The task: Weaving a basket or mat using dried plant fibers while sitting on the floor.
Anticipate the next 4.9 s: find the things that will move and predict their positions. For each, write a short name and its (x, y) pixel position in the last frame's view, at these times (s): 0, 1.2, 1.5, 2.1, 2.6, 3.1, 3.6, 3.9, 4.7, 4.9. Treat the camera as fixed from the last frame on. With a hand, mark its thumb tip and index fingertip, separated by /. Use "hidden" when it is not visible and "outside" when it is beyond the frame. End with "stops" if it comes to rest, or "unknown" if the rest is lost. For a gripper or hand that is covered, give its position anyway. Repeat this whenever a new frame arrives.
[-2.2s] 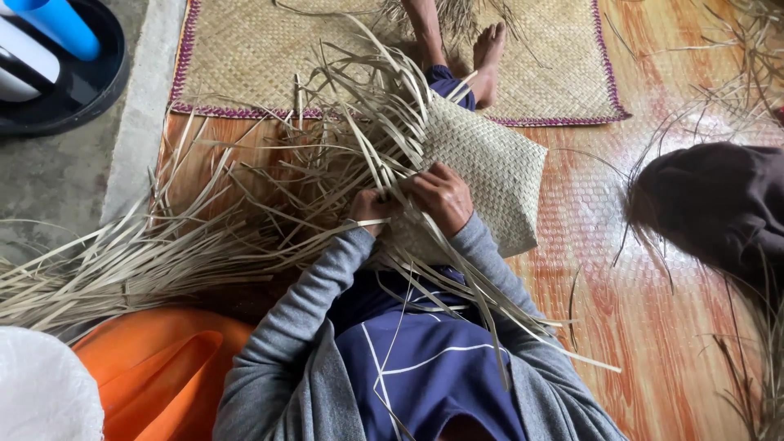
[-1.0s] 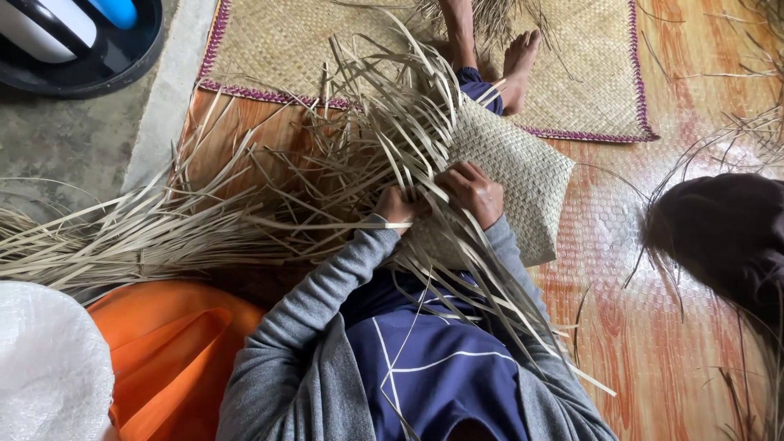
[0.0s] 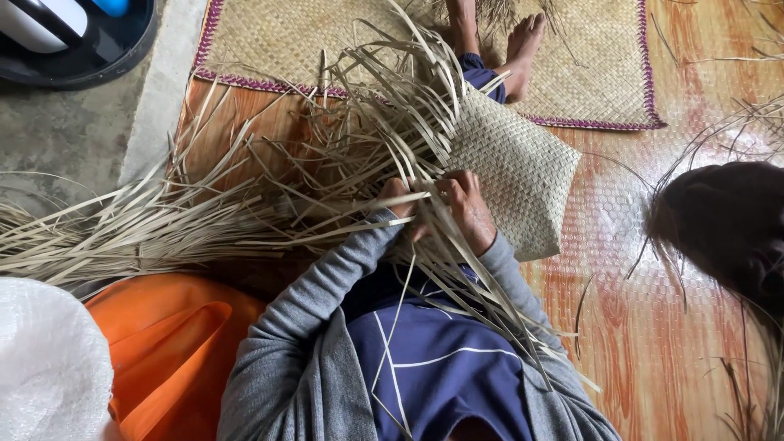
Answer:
left hand: (412, 184)/(420, 191) (439, 192)/(426, 200) (449, 195)/(426, 209) (432, 192)/(427, 197) (442, 205)/(432, 202) (427, 177)/(418, 199) (362, 228)/(358, 228) (411, 203)/(408, 205) (411, 209)/(413, 213) (414, 204)/(415, 211)
right hand: (428, 201)/(432, 186) (552, 212)/(559, 182) (645, 256)/(597, 243) (451, 194)/(449, 181) (508, 231)/(506, 209) (430, 221)/(438, 179) (424, 217)/(427, 188) (423, 211)/(427, 186) (437, 212)/(429, 190) (421, 198)/(424, 191)

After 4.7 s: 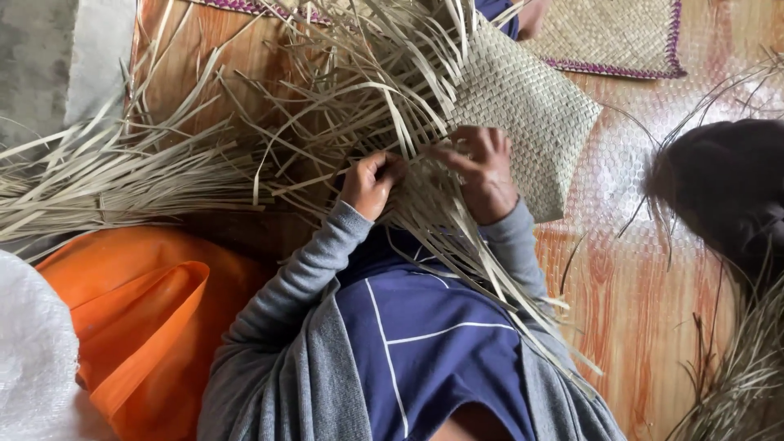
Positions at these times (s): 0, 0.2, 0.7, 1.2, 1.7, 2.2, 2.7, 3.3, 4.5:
partly woven straw basket: (502, 129) (514, 128) (474, 120) (474, 112) (463, 116) (475, 114) (467, 114) (463, 113) (498, 122)
left hand: (404, 167)/(406, 171) (409, 164)/(410, 171) (370, 158)/(375, 160) (375, 162)/(374, 155) (345, 155)/(349, 146) (379, 165)/(369, 164) (368, 158)/(366, 152) (378, 146)/(369, 145) (416, 136)/(416, 157)
right hand: (434, 172)/(427, 149) (419, 158)/(422, 150) (406, 171)/(403, 173) (381, 148)/(384, 142) (392, 166)/(392, 164) (397, 141)/(401, 149) (392, 137)/(389, 137) (390, 135)/(396, 143) (442, 120)/(454, 125)

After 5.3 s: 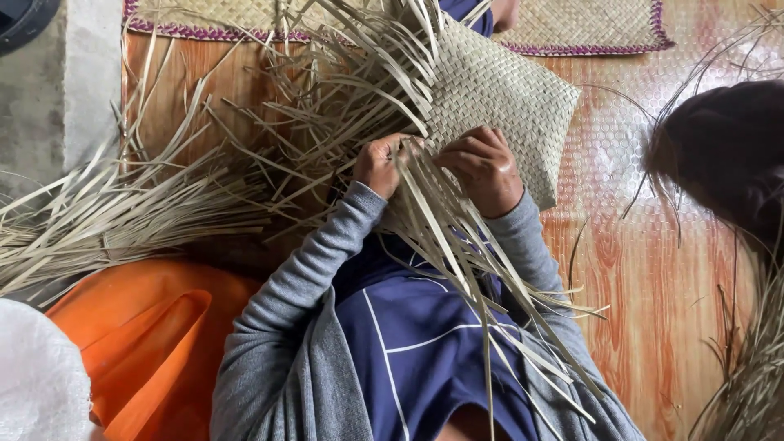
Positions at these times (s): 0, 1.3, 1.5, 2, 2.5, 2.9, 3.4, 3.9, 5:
left hand: (415, 147)/(418, 152) (405, 142)/(419, 141) (404, 146)/(419, 136) (424, 134)/(425, 138) (430, 133)/(420, 148) (437, 146)/(427, 160) (431, 158)/(425, 166) (427, 162)/(426, 170) (333, 113)/(383, 134)
right hand: (437, 159)/(439, 162) (430, 119)/(432, 122) (439, 145)/(437, 141) (458, 166)/(437, 145) (669, 233)/(582, 227) (442, 149)/(447, 132) (430, 154)/(434, 131) (431, 196)/(443, 189) (410, 198)/(414, 147)

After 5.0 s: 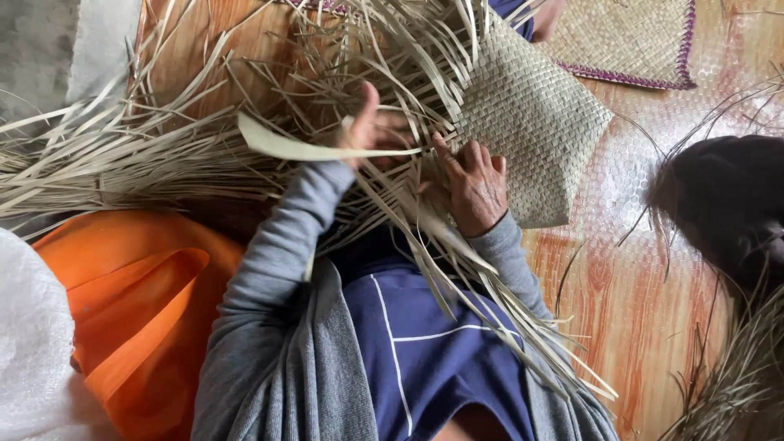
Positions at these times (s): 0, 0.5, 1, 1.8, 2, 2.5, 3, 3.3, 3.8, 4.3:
partly woven straw basket: (508, 129) (505, 125) (504, 124) (502, 114) (501, 115) (502, 123) (496, 124) (505, 118) (493, 109) (498, 119)
left hand: (354, 86)/(398, 119) (274, 80)/(242, 58) (409, 150)/(405, 155) (414, 126)/(410, 129) (409, 135)/(405, 137) (405, 152)/(405, 151) (401, 150)/(401, 148) (404, 152)/(404, 146) (400, 153)/(393, 152) (381, 146)/(386, 149)
right hand: (420, 188)/(435, 136) (411, 184)/(421, 139) (412, 186)/(422, 142) (426, 231)/(411, 202) (464, 245)/(442, 229) (449, 155)/(439, 131) (479, 138)/(488, 127) (416, 160)/(426, 121) (412, 137)/(418, 132) (428, 143)/(431, 144)

